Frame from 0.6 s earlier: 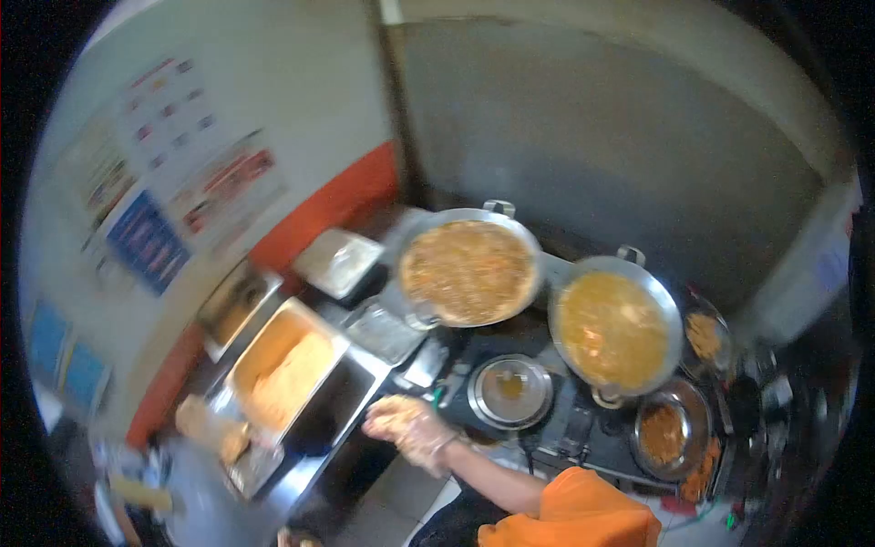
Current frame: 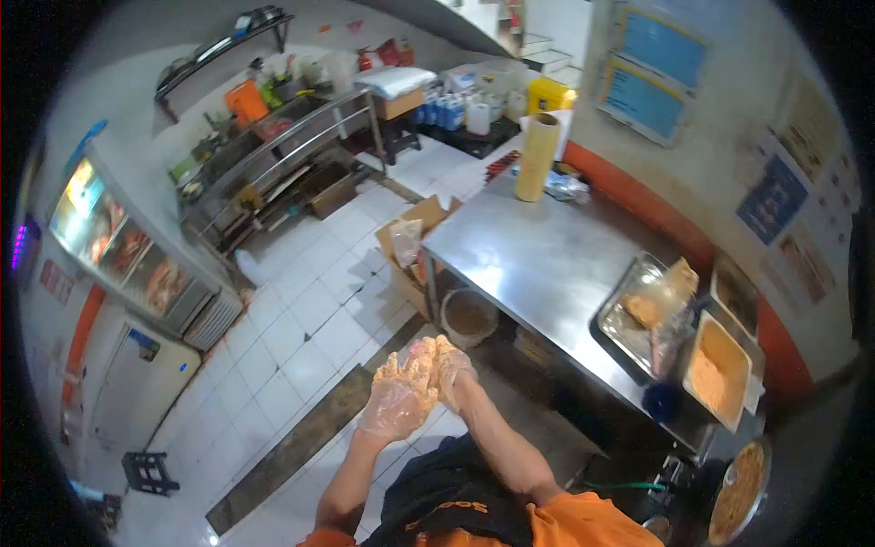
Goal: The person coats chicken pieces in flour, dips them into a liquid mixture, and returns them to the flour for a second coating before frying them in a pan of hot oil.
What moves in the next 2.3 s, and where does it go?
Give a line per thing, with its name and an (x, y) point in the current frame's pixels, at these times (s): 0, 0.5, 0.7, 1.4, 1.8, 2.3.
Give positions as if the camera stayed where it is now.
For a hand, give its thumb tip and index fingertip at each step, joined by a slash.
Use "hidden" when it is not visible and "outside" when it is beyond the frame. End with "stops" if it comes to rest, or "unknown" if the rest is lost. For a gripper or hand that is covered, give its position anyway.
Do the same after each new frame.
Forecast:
flour-coated clear plastic gloves: (414, 380) (378, 250) (365, 210) (411, 192) (414, 189) (415, 218)
left hand: (432, 397)/(424, 357) (393, 247)/(383, 230) (377, 184)/(374, 178) (403, 187)/(405, 186) (417, 194)/(414, 195) (411, 212)/(416, 213)
right hand: (442, 340)/(426, 341) (347, 228)/(341, 232) (339, 198)/(336, 199) (405, 190)/(410, 190) (398, 178)/(413, 179) (438, 344)/(442, 348)

